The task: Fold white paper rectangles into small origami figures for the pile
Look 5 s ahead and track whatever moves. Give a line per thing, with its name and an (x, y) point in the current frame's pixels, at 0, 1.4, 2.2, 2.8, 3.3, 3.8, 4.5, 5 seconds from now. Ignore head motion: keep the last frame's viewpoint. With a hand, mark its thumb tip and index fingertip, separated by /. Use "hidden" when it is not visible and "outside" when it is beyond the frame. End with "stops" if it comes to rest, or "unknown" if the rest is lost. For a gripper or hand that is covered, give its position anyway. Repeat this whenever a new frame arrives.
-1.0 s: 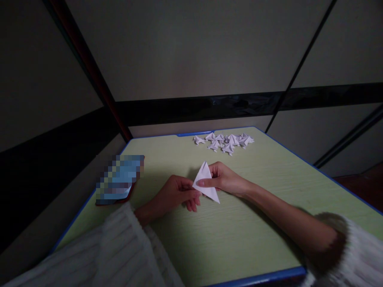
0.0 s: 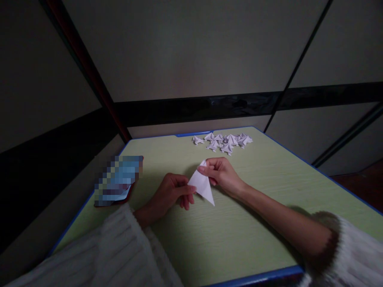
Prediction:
white folded paper sheet: (202, 183) (194, 172) (186, 164) (193, 171) (195, 174) (201, 180) (200, 203) (201, 209)
left hand: (197, 188)/(193, 198) (190, 178)/(187, 187) (184, 174)/(179, 180) (201, 182)/(199, 195) (205, 191)/(199, 206) (202, 186)/(199, 200) (199, 189)/(193, 199) (197, 194)/(190, 205)
right hand: (197, 168)/(207, 177) (194, 172)/(204, 185) (191, 178)/(206, 190) (192, 172)/(200, 184) (210, 151)/(217, 159) (198, 184)/(205, 185) (200, 189)/(204, 195) (202, 193)/(209, 199)

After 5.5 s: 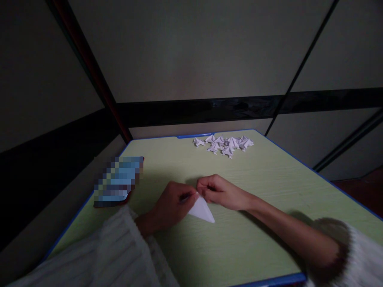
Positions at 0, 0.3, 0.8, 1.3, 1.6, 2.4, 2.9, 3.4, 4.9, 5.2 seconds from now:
white folded paper sheet: (202, 210) (201, 206) (202, 208) (203, 206) (195, 185) (188, 193) (187, 197) (186, 194) (183, 188) (185, 187)
left hand: (196, 196)/(193, 210) (199, 194)/(197, 204) (197, 195)/(191, 208) (195, 195)/(193, 205) (191, 180)/(192, 180) (193, 185)/(190, 189) (194, 187)/(191, 198) (193, 184)/(192, 193) (192, 186)/(188, 193) (194, 188)/(194, 198)
right hand: (201, 195)/(206, 200) (203, 193)/(206, 198) (200, 195)/(208, 200) (197, 193)/(206, 199) (199, 174)/(205, 185) (198, 192)/(204, 198) (200, 193)/(208, 200) (198, 192)/(205, 197) stops

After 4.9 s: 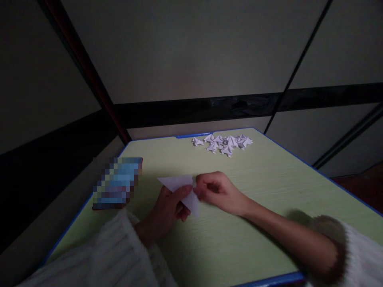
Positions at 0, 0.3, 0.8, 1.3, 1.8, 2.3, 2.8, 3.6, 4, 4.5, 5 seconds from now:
white folded paper sheet: (183, 189) (184, 188) (184, 186) (184, 188) (184, 188) (181, 185) (181, 183) (182, 182) (180, 181) (182, 183) (178, 178)
left hand: (191, 186)/(188, 194) (194, 189)/(193, 199) (192, 189)/(190, 198) (194, 190)/(193, 200) (196, 193)/(194, 205) (193, 189)/(191, 201) (194, 190)/(190, 199) (194, 191)/(193, 203) (194, 190)/(192, 201) (197, 197)/(196, 210) (192, 190)/(191, 205)
right hand: (196, 193)/(206, 199) (198, 192)/(205, 199) (197, 193)/(212, 201) (198, 195)/(204, 203) (199, 196)/(208, 202) (195, 194)/(204, 203) (199, 196)/(213, 206) (198, 196)/(210, 201) (196, 194)/(205, 202) (199, 199)/(205, 205) (195, 195)/(202, 202)

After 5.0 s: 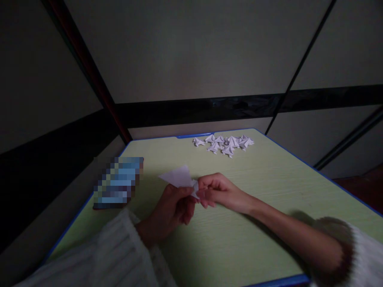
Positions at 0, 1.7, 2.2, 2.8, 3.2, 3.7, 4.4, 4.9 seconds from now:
white folded paper sheet: (179, 178) (181, 176) (183, 178) (179, 176) (178, 176) (175, 178) (171, 176) (190, 186)
thin white paper strip: hidden (189, 198) (199, 193) (186, 196) (196, 189) (181, 197) (220, 155) hidden
left hand: (193, 190)/(193, 205) (195, 189)/(196, 203) (198, 196)/(198, 208) (196, 193)/(195, 205) (197, 192)/(196, 205) (198, 196)/(196, 206) (191, 187)/(192, 195) (204, 206)/(204, 216)
right hand: (197, 195)/(203, 202) (201, 195)/(210, 204) (203, 199)/(206, 206) (200, 200)/(207, 204) (200, 195)/(204, 202) (200, 198)/(207, 202) (225, 150)/(227, 160) (192, 188)/(203, 192)

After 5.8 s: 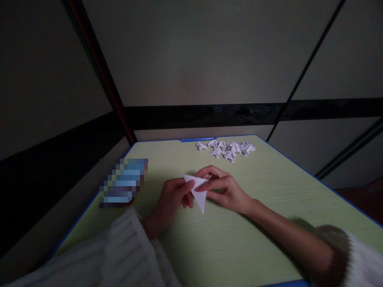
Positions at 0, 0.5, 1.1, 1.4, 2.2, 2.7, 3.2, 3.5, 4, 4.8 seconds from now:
white folded paper sheet: (197, 191) (199, 184) (201, 186) (201, 188) (203, 180) (204, 180) (205, 186) (208, 192) (204, 185) (199, 183)
left hand: (196, 182)/(193, 194) (198, 187)/(201, 191) (203, 185)/(203, 190) (203, 185)/(205, 190) (196, 183)/(198, 196) (199, 183)/(201, 196) (203, 188)/(204, 203) (205, 193)/(205, 205) (203, 189)/(203, 201) (198, 183)/(202, 199)
right hand: (203, 192)/(197, 193) (197, 184)/(201, 190) (198, 187)/(205, 193) (200, 189)/(207, 194) (196, 186)/(205, 188) (199, 182)/(208, 197) (206, 174)/(211, 194) (208, 173)/(217, 197) (204, 175)/(212, 193) (200, 179)/(204, 195)

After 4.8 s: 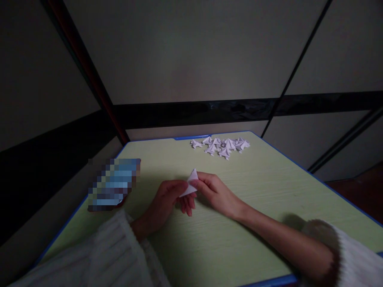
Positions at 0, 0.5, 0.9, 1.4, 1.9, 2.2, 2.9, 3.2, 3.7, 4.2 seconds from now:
white folded paper sheet: (191, 183) (192, 193) (195, 203) (195, 179) (190, 190) (187, 190) (189, 189) (191, 195) (194, 180) (196, 173)
left hand: (190, 183)/(194, 198) (193, 193)/(189, 205) (195, 202)/(194, 212) (189, 190)/(186, 196) (193, 189)/(188, 189) (198, 191)/(192, 193) (198, 199)/(196, 205) (197, 211)/(198, 207) (188, 184)/(194, 194) (188, 178)/(188, 186)
right hand: (191, 179)/(196, 195) (188, 209)/(204, 203) unknown

